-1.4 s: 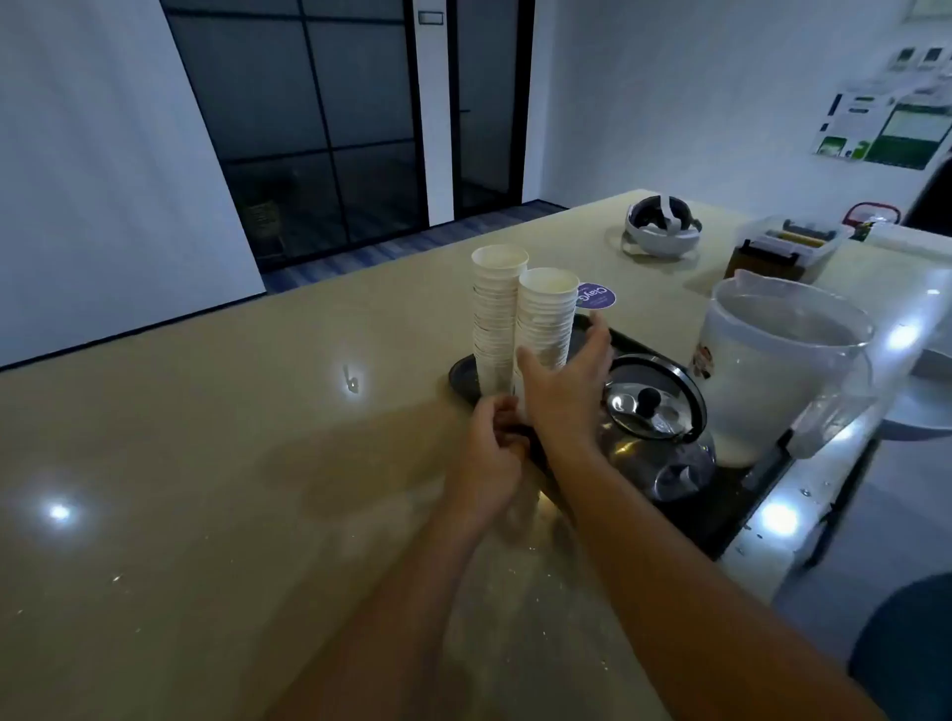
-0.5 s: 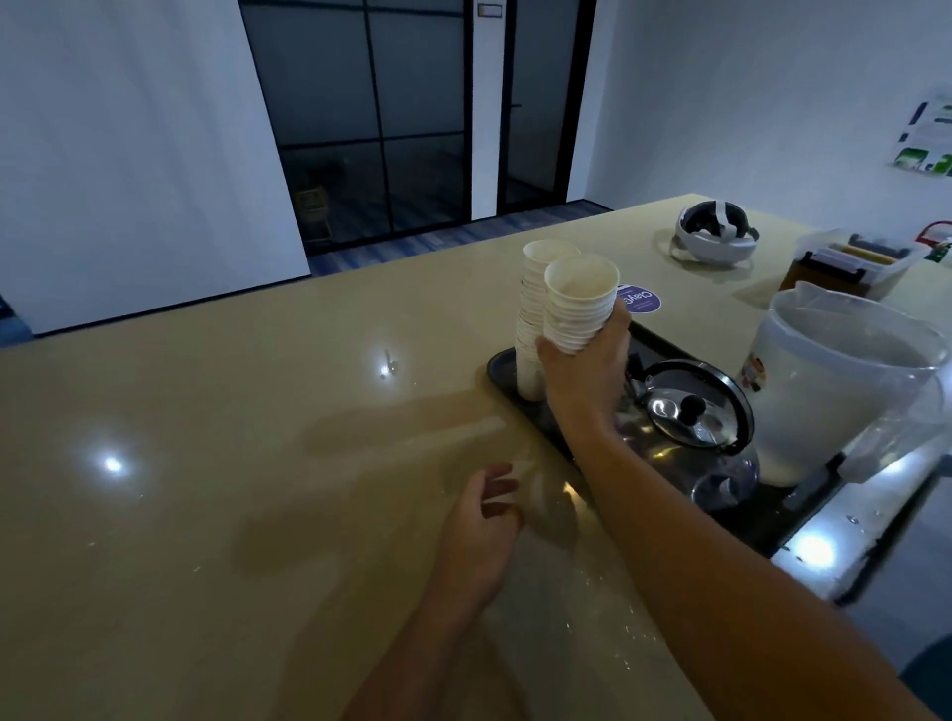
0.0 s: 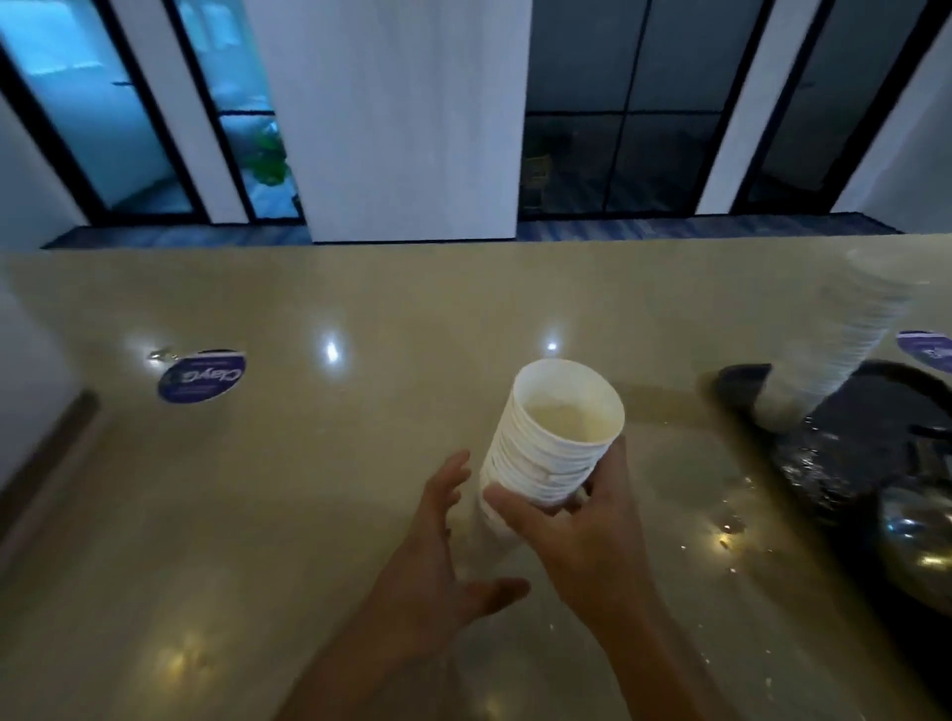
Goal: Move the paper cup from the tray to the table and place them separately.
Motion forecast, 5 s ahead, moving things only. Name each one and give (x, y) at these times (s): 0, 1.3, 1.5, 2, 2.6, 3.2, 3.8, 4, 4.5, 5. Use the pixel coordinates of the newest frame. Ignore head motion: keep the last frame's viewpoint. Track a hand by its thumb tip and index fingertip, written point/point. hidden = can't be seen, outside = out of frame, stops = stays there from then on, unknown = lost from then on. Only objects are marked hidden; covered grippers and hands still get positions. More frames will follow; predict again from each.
stack of white paper cups: (541, 453) (354, 464) (352, 464) (353, 474) (352, 471) (340, 470) (350, 468) stops
white paper cup: hidden (336, 368) (414, 264) (393, 335) (372, 362) stops
white paper cup: hidden hidden hidden hidden hidden hidden hidden (319, 405) (414, 289) (434, 383)
left hand: (534, 600)/(470, 453) (400, 472)/(325, 382) (399, 516)/(317, 412) (391, 510)/(319, 428) (389, 509)/(320, 434) (390, 509)/(257, 415) (389, 493)/(307, 418) (387, 491)/(310, 414) (390, 493)/(313, 419) (390, 491)/(315, 422)
right hand: (487, 506)/(555, 415) (367, 374)/(350, 360) (467, 275)/(459, 252) (407, 343)/(396, 332) (393, 380)/(380, 371) (340, 347)/(325, 336) (369, 437)/(343, 430) (358, 405)/(331, 398) (435, 293)/(425, 272) (445, 391)/(436, 382)

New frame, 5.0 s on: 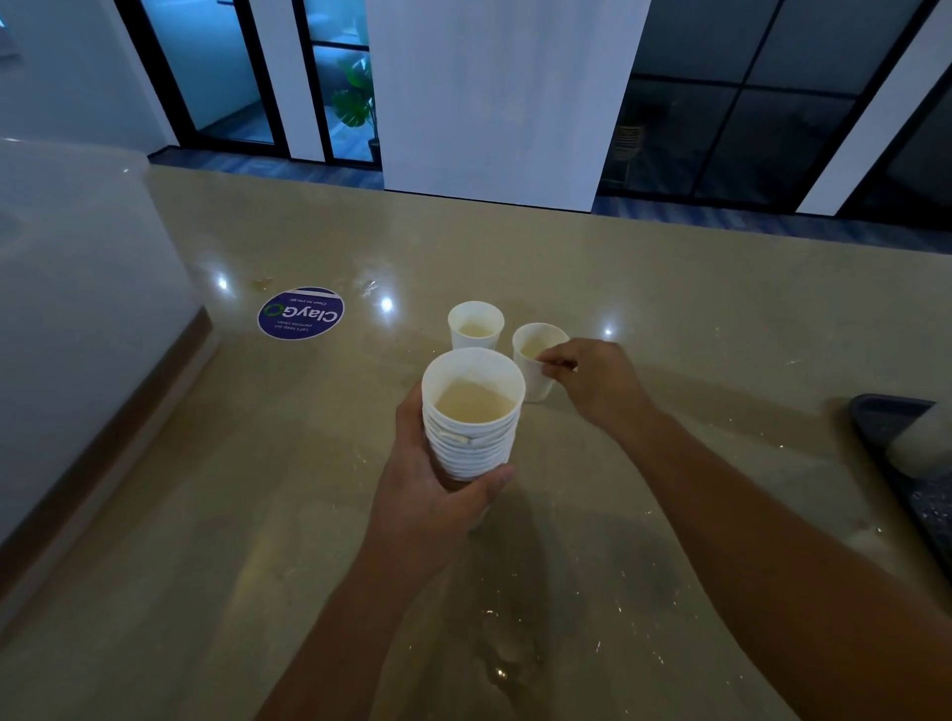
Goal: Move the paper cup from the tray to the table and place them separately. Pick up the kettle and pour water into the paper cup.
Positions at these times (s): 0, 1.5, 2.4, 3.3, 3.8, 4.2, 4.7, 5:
white paper cup: (537, 360) (522, 341) stops
steel kettle with black handle: hidden outside outside outside (692, 417) (631, 376) (600, 349) (595, 338)
left hand: (514, 472)/(453, 389) outside outside (796, 265)/(845, 244) (603, 214)/(598, 218) (544, 224)/(541, 217) (532, 221)/(543, 206) (524, 222)/(539, 210)
right hand: (551, 370)/(541, 359) outside outside outside (702, 228)/(710, 215) (629, 198)/(638, 204) (597, 190)/(602, 199) (585, 181)/(588, 190)

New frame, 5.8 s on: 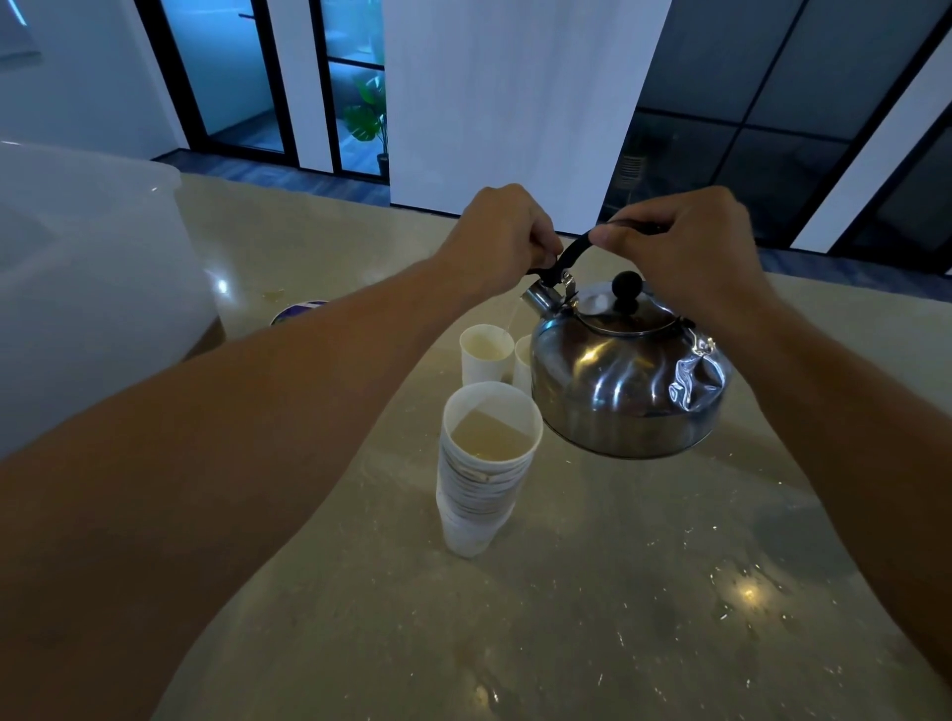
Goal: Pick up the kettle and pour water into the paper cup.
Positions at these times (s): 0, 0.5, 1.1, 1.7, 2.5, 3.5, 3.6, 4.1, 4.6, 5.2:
steel kettle with black handle: (626, 369) (634, 370) (637, 371) (671, 366) (685, 387) (696, 391) (695, 393) (728, 407) (818, 559) (823, 595)
left hand: (544, 259)/(555, 247) (540, 265)/(554, 254) (549, 261)/(562, 250) (615, 241)/(630, 230) (603, 281)/(615, 272) (603, 282)/(612, 268) (605, 284)/(615, 269) (691, 260)/(709, 247) (778, 452)/(803, 414) (791, 514)/(809, 458)
right hand: (596, 221)/(604, 230) (593, 222)/(600, 228) (604, 222)/(612, 229) (686, 213)/(683, 214) (660, 251)/(665, 248) (654, 253)/(661, 248) (656, 255)/(662, 250) (786, 256)/(794, 248) (886, 429)/(906, 424) (886, 483)/(894, 477)

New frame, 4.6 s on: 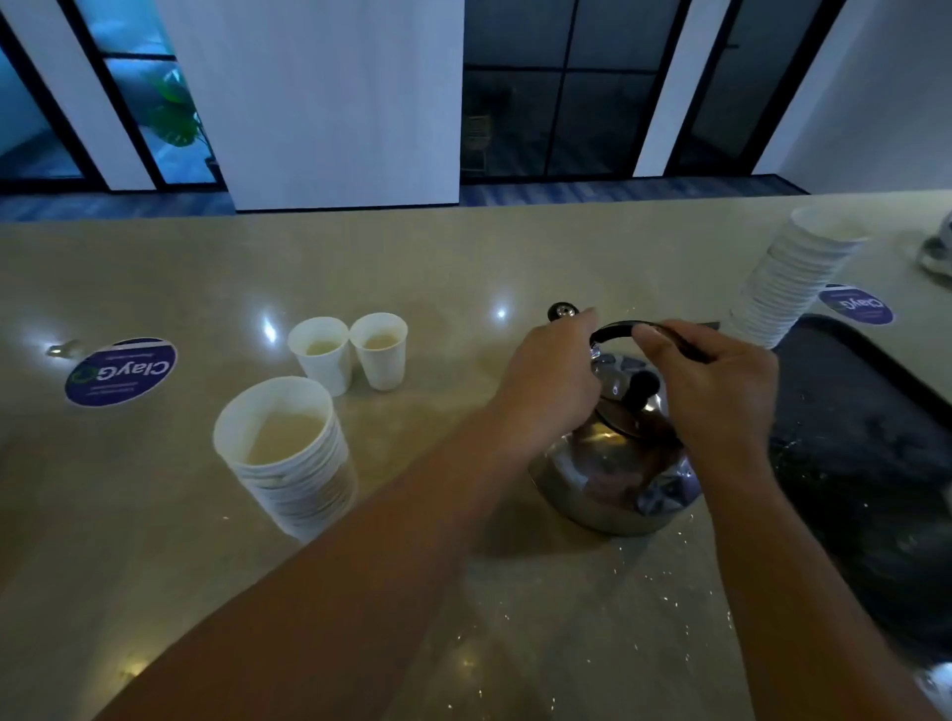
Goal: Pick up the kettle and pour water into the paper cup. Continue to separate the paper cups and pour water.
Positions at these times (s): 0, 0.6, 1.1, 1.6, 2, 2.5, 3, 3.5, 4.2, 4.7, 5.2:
stack of white paper cups: (293, 464) (293, 464) (293, 464) (293, 464) (314, 459) (318, 469) (304, 466) stops
white paper cup: (323, 355) (323, 355) (323, 355) (323, 355) (323, 355) (323, 355) (323, 355) (323, 355) (291, 346) (273, 348) (274, 359)
white paper cup: (381, 351) (381, 351) (381, 351) (381, 351) (381, 351) (381, 351) (381, 351) (381, 351) (369, 351) (325, 348) (334, 346)
white paper cup: hidden hidden hidden hidden hidden (297, 403) (473, 311) (438, 344) (447, 331) (447, 331) (434, 344)
steel kettle with black handle: (622, 446) (645, 474) (634, 461) stops
left hand: (576, 364)/(593, 324) (609, 413)/(617, 360) (560, 423)/(591, 361) (344, 516)/(178, 480) (373, 483)/(263, 412) (373, 484)/(277, 412) (268, 479)/(158, 399) (279, 389)/(252, 360) (330, 376)/(276, 326) (308, 374)/(249, 325) (238, 431)/(233, 395)
right hand: (643, 318)/(653, 310) (665, 364)/(674, 356) (624, 343)/(628, 318) (341, 454)/(310, 404) (355, 426)/(313, 436) (346, 401)/(309, 408) (486, 301)/(478, 288) (438, 357)/(437, 309) (374, 350)/(374, 354) (320, 347)/(324, 340) (427, 349)/(439, 321)

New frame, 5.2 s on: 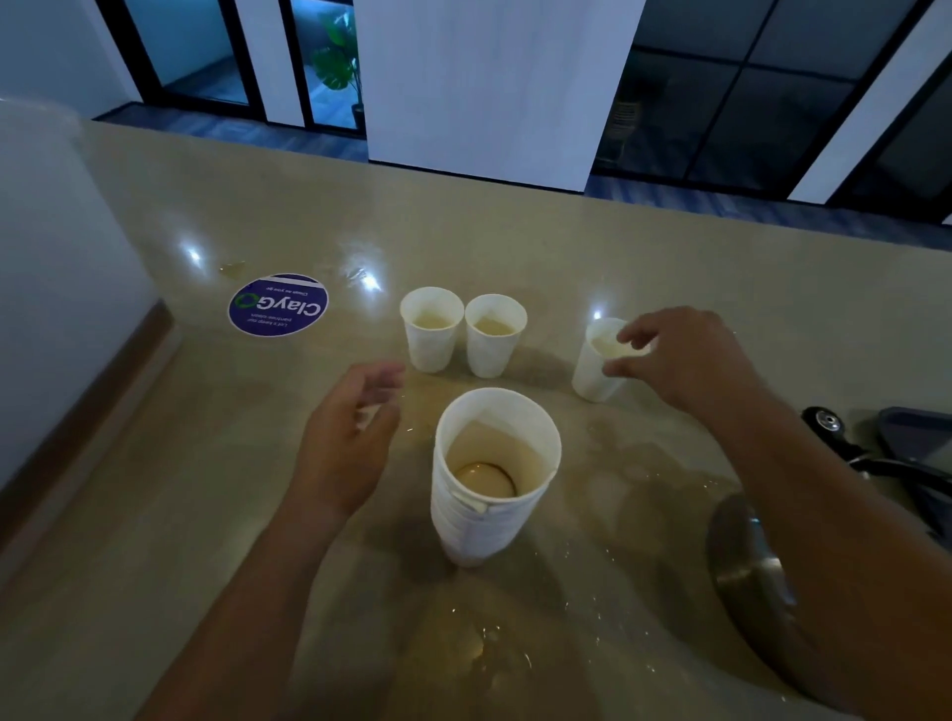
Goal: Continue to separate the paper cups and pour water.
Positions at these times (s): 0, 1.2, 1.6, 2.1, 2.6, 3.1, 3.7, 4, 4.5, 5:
white paper cup: (605, 360) (568, 349) stops
steel kettle with black handle: (803, 572) (803, 572) (803, 572) (826, 576) (800, 553) (741, 442) (683, 395) (690, 392) (698, 391) (691, 401)
left hand: (396, 407)/(402, 369) (464, 588)/(395, 452) (717, 629)/(759, 592) (843, 580)/(869, 557) (877, 451)/(888, 435) (657, 259)/(698, 270) (586, 263)/(626, 261) (580, 265)/(618, 254) (579, 266)/(617, 247) (614, 271)/(631, 260)
right hand: (605, 366)/(620, 337) (631, 335)/(635, 311) outside (942, 497)/(933, 498) (908, 458)/(915, 466) (808, 323)/(812, 326) (673, 257)/(676, 261) (658, 253)/(662, 258) (655, 255)/(662, 256) (681, 262)/(682, 267)

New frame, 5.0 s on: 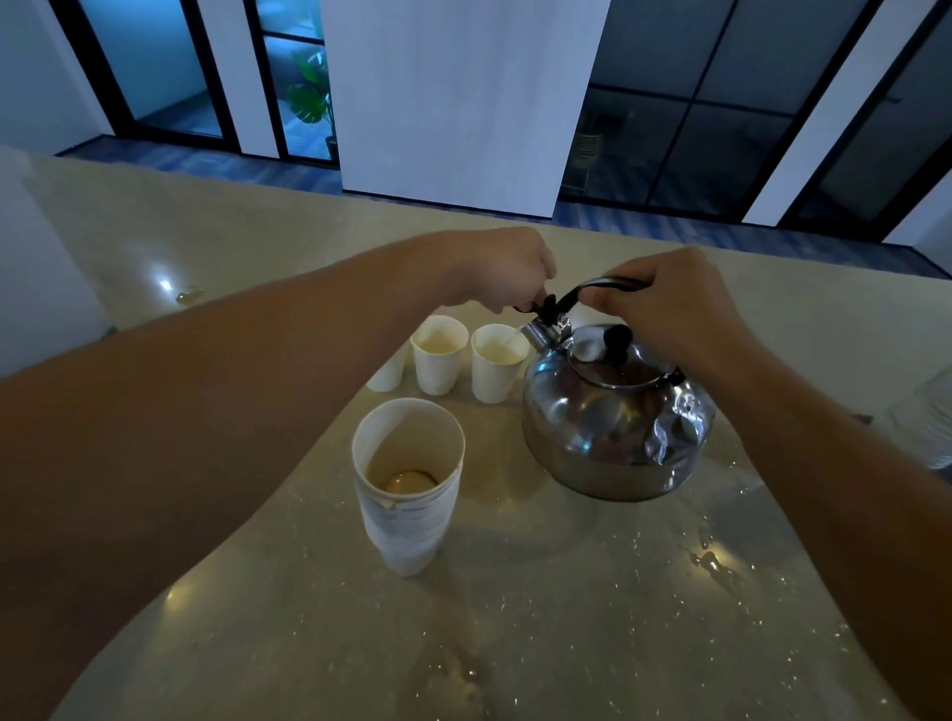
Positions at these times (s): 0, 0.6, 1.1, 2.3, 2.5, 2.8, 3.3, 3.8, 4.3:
stack of white paper cups: (408, 488) (408, 488) (408, 488) (408, 488) (421, 481) (419, 480) (438, 487) (449, 504) (449, 504)
steel kettle with black handle: (617, 410) (660, 468) (663, 496) (688, 475) stops
left hand: (530, 294)/(549, 284) (621, 361)/(626, 363) (653, 425)/(655, 401) (445, 563)/(359, 443) (444, 566)/(371, 454) (469, 568)/(388, 446) (487, 550)/(405, 427) (495, 585)/(429, 449) (491, 589)/(433, 460)
right hand: (584, 285)/(587, 290) (683, 365)/(687, 365) (686, 387)/(689, 375) (483, 385)/(511, 360) (501, 392)/(546, 362) (515, 378)/(501, 375) (508, 481)/(483, 451) (503, 481)/(490, 477) (503, 480)/(489, 475)

